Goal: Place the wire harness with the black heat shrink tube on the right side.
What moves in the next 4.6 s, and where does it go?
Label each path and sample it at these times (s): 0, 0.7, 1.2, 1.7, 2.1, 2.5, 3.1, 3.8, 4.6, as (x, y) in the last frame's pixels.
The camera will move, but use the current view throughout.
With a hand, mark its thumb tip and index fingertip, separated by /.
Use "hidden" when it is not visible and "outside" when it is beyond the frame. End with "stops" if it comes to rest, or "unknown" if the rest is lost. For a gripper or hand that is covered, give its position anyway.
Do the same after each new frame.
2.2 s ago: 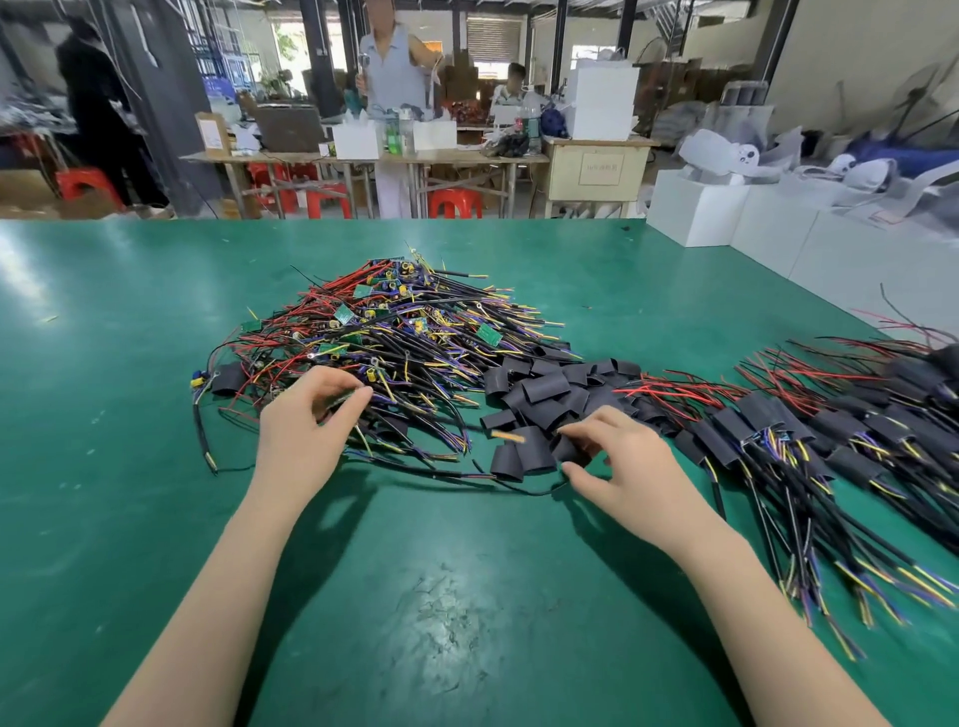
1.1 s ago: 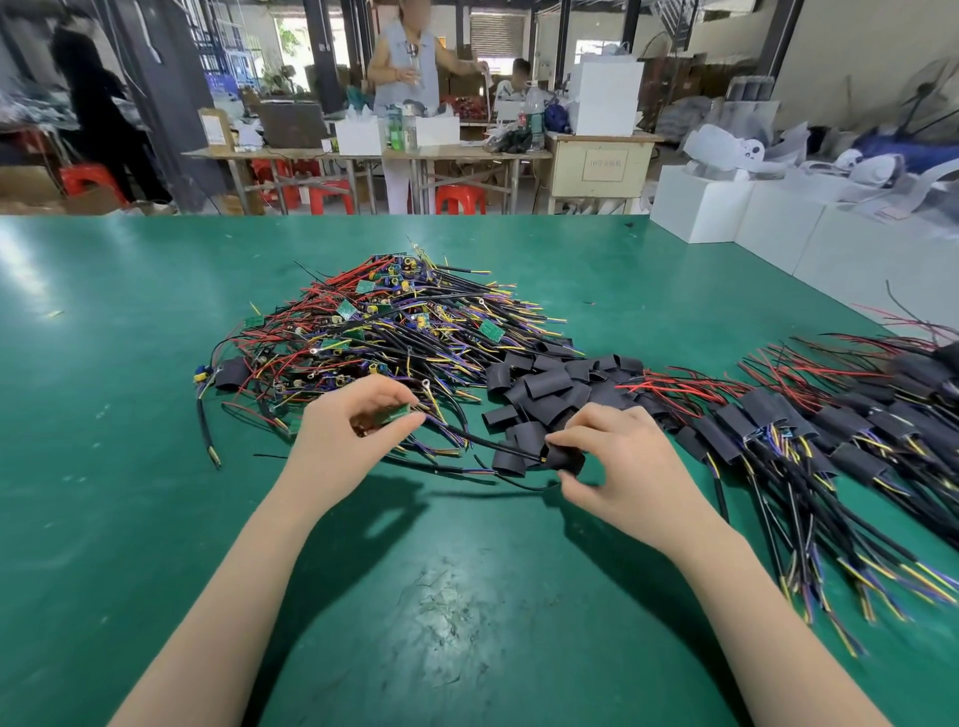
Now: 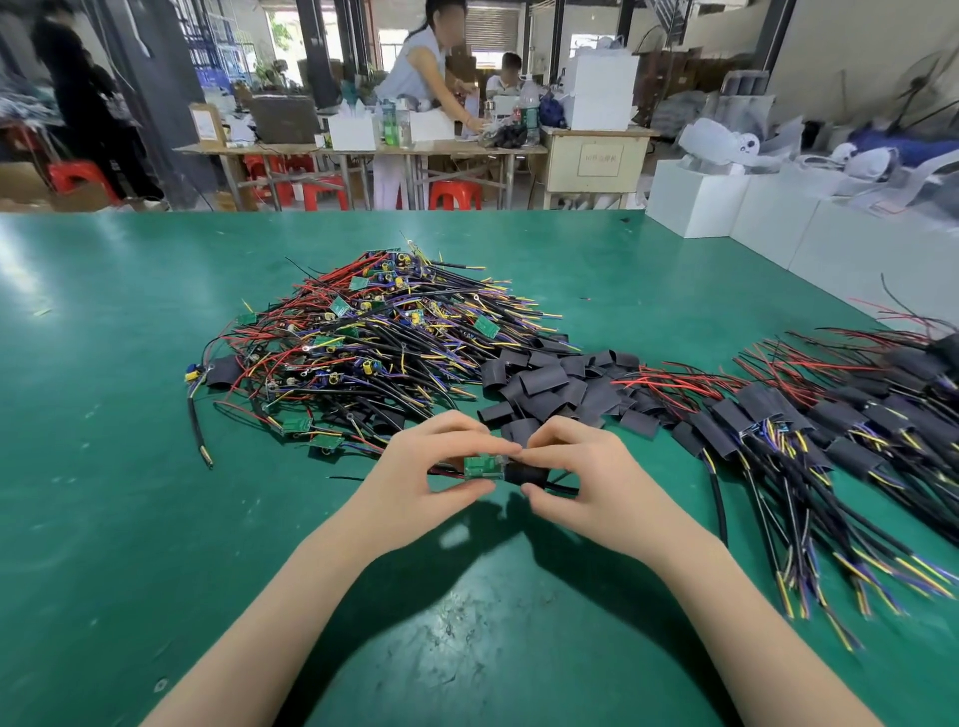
black heat shrink tube: (524, 472) (525, 465) (518, 464) (516, 465) (513, 472) (510, 467) (518, 464) (510, 468) (501, 451)
left hand: (491, 480)/(516, 440) (493, 485)/(506, 454) (488, 472)/(490, 444) (485, 472)/(485, 450) (484, 473)/(486, 453) (483, 477)/(484, 455) (474, 477)/(493, 450) (485, 470)/(484, 452) (474, 462)/(473, 444)
right hand: (523, 487)/(508, 460) (525, 482)/(509, 448) (515, 479)/(501, 446) (513, 478)/(492, 449) (507, 493)/(493, 452) (509, 489)/(497, 454) (507, 478)/(498, 445) (503, 482)/(489, 445) (515, 465)/(511, 436)

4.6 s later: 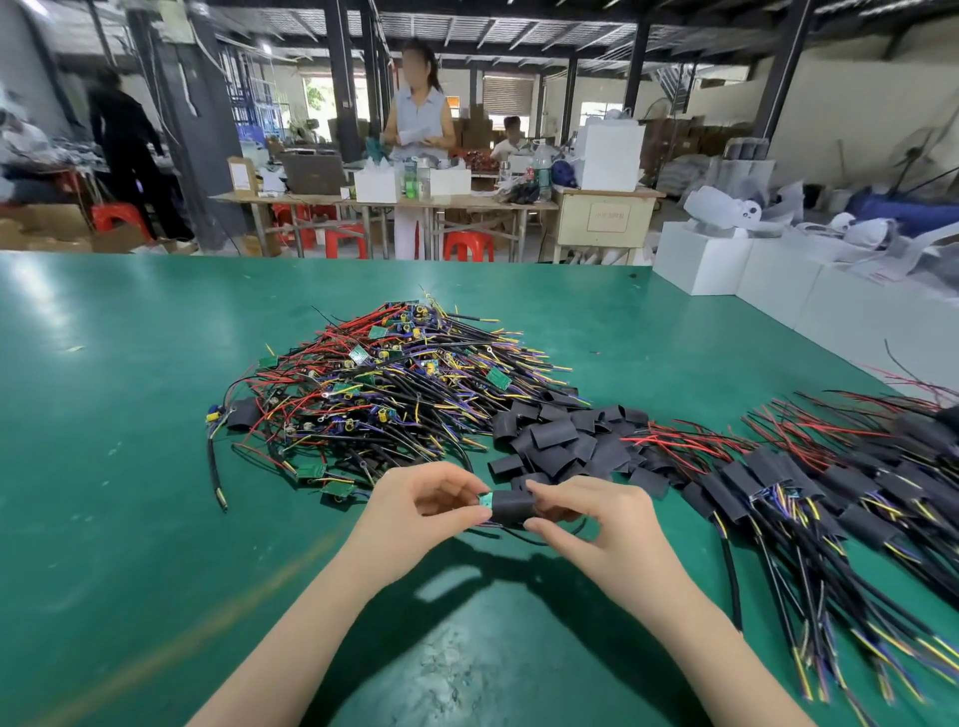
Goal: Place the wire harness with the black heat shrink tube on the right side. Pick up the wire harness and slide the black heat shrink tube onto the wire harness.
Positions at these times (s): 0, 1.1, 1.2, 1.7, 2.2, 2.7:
wire harness with green circuit board: (494, 504) (507, 516) (507, 516) (528, 509) (760, 465) hidden
black heat shrink tube: (512, 507) (518, 515) (518, 514) (537, 507) (760, 463) hidden
left hand: (484, 516)/(485, 498) (493, 528)/(495, 509) (493, 528)/(496, 511) (502, 525)/(509, 504) (398, 443)/(406, 427) (380, 472)/(373, 445)
right hand: (526, 522)/(523, 491) (518, 537)/(515, 503) (517, 538)/(514, 503) (528, 538)/(534, 503) (756, 479)/(782, 461) (543, 518)/(537, 466)

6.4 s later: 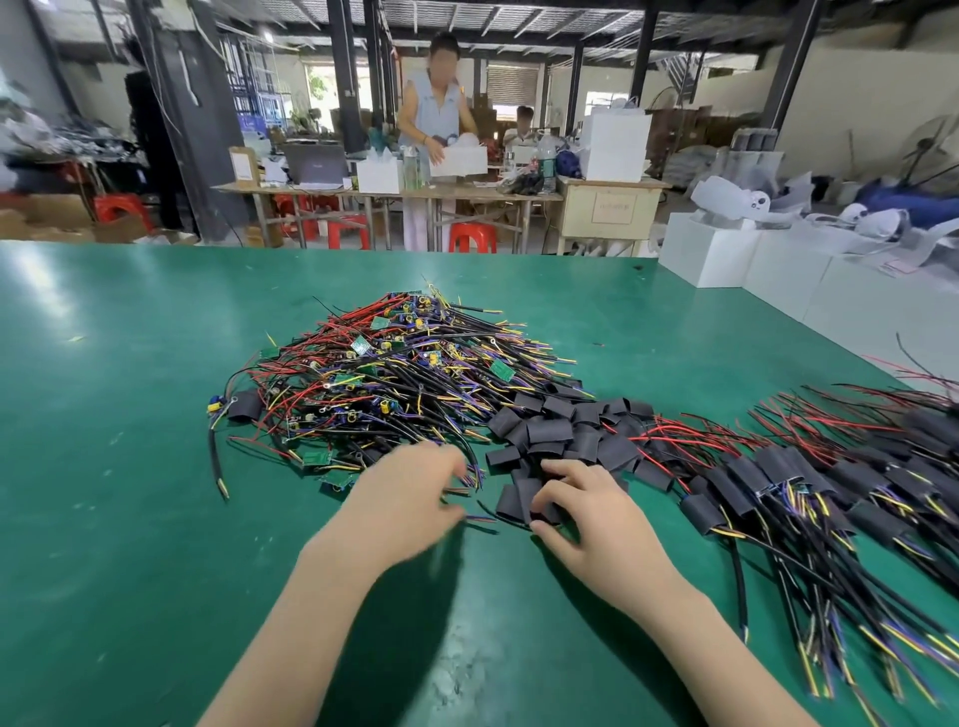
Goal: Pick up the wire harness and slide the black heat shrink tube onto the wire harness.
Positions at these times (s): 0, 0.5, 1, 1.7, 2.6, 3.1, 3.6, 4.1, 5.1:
wire harness with green circuit board: hidden hidden hidden (296, 400) (375, 458) (392, 472) (422, 492) (437, 507) (486, 482)
black heat shrink tube: (536, 501) (536, 500) (540, 497) (553, 473) (556, 489) (559, 482) (542, 482) (539, 492) (533, 496)
left hand: (485, 504)/(493, 466) (425, 479)/(447, 474) (336, 452)/(331, 434) (300, 383)/(312, 385) (412, 442)/(425, 448) (429, 458)/(444, 460) (470, 482)/(485, 477) (458, 521)/(461, 495) (479, 489)/(489, 467)
right hand: (532, 519)/(536, 506) (514, 513)/(529, 473) (539, 518)/(542, 478) (554, 504)/(553, 466) (563, 511)/(562, 473) (569, 510)/(557, 485) (555, 512)/(547, 477) (554, 523)/(546, 488) (529, 505)/(525, 489)

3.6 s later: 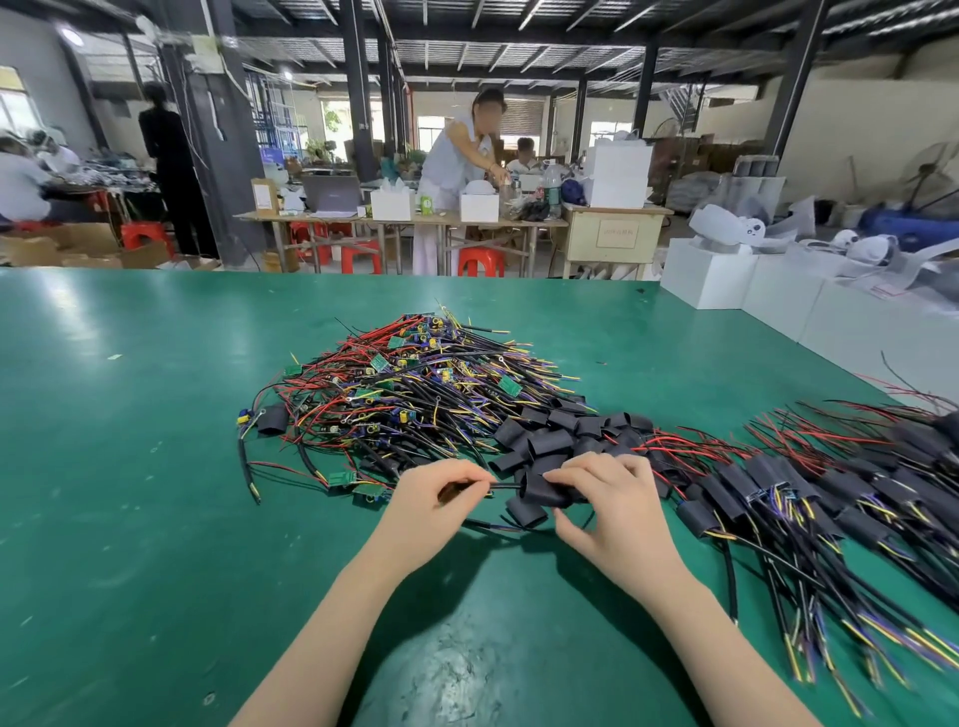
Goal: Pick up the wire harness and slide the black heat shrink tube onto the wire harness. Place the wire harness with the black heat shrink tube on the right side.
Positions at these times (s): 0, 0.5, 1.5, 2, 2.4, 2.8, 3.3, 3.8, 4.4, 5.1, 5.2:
wire harness with green circuit board: (437, 493) (450, 509) (496, 481) (499, 477) (505, 474) (500, 481) (502, 476) (517, 488) (529, 499) (728, 477) (728, 480)
black heat shrink tube: (547, 486) (544, 495) (538, 495) (538, 487) (544, 483) (536, 493) (537, 485) (539, 491) (538, 499) (724, 473) (725, 476)
left hand: (480, 484)/(494, 480) (469, 522)/(472, 498) (489, 490)/(498, 470) (485, 485)/(499, 465) (495, 487)/(502, 469) (481, 490)/(500, 471) (489, 485)/(503, 469) (500, 499)/(511, 472) (502, 501)/(509, 493) (366, 481)/(379, 457) (372, 477)/(386, 449)
right hand: (558, 513)/(551, 481) (558, 524)/(550, 492) (535, 504)/(530, 488) (532, 503)/(529, 473) (538, 494)/(534, 466) (531, 506)/(528, 474) (535, 498)/(533, 469) (520, 509)/(521, 469) (512, 508)/(515, 469) (708, 495)/(737, 466) (681, 484)/(709, 448)

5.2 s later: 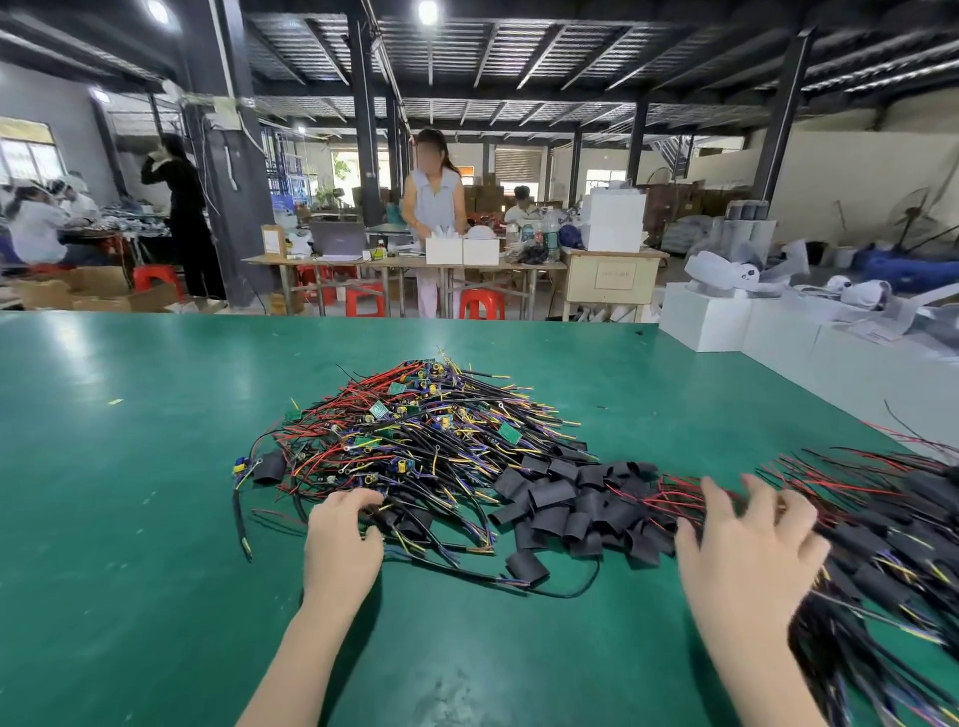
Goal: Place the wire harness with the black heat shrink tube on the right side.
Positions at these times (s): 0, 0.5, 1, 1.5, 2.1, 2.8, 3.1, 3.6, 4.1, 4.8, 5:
wire harness with yellow and blue components: (370, 550) (371, 547) (395, 560) (373, 510) (402, 486) (439, 533) (438, 536) (448, 556) (473, 560) (501, 590) (499, 590)
black heat shrink tube: (526, 568) (527, 571) (542, 569) (548, 573) (551, 551) (614, 517) (614, 517) (580, 540) (549, 562) (534, 580) (532, 578)
left hand: (368, 532)/(383, 502) (391, 541)/(406, 532) (424, 576)/(428, 559) (396, 510)/(399, 504) (392, 471)/(394, 465) (465, 523)/(462, 546) (461, 524)/(462, 550) (473, 545)/(475, 567) (493, 555)/(502, 531) (497, 589)/(504, 565) (497, 592)/(505, 585)
right hand: (688, 541)/(715, 503) (524, 572)/(517, 551) (536, 575)/(544, 553) (535, 581)/(548, 563) (541, 560)/(542, 537) (613, 543)/(613, 515) (611, 543)/(613, 513) (580, 568)/(576, 532) (545, 578)/(541, 553) (526, 596)/(517, 562) (525, 592)/(518, 560)

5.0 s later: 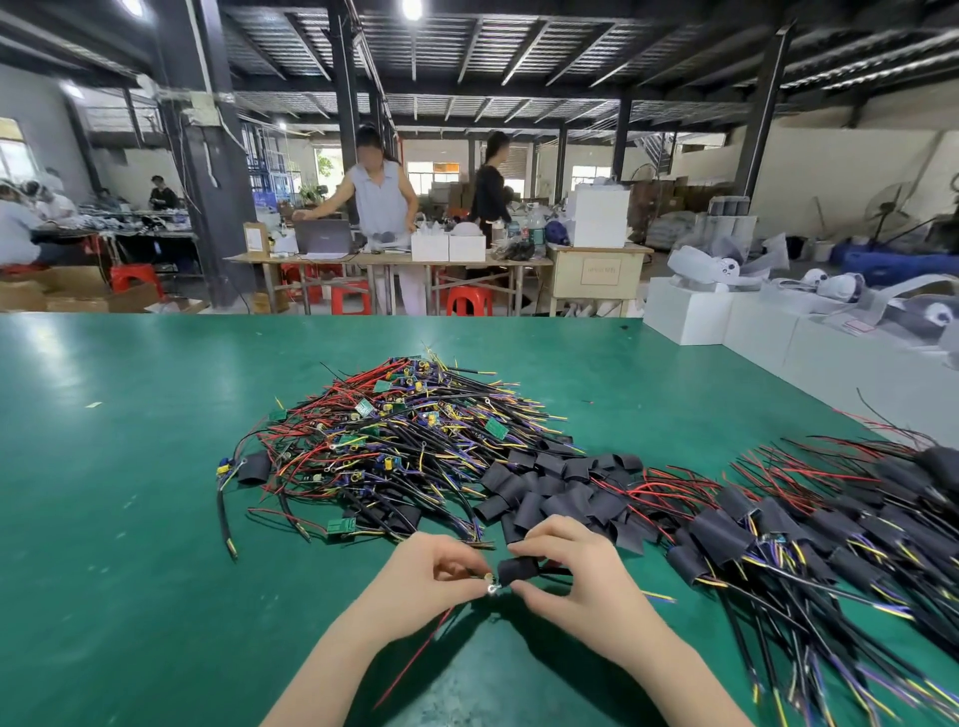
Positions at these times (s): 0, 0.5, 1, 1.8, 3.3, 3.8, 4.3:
wire harness with yellow and blue components: (485, 582) (483, 561) (485, 557) (487, 553) (497, 559) (502, 559) (510, 566)
left hand: (484, 584)/(492, 578) (488, 573)/(492, 552) (493, 574)/(500, 549) (496, 567)/(494, 559) (489, 559)/(498, 541) (496, 563)/(488, 544) (497, 565)/(489, 559)
right hand: (511, 584)/(504, 553) (512, 587)/(505, 554) (518, 580)/(514, 550) (523, 579)/(522, 559) (513, 576)/(500, 528) (515, 579)/(501, 531) (512, 585)/(497, 541)

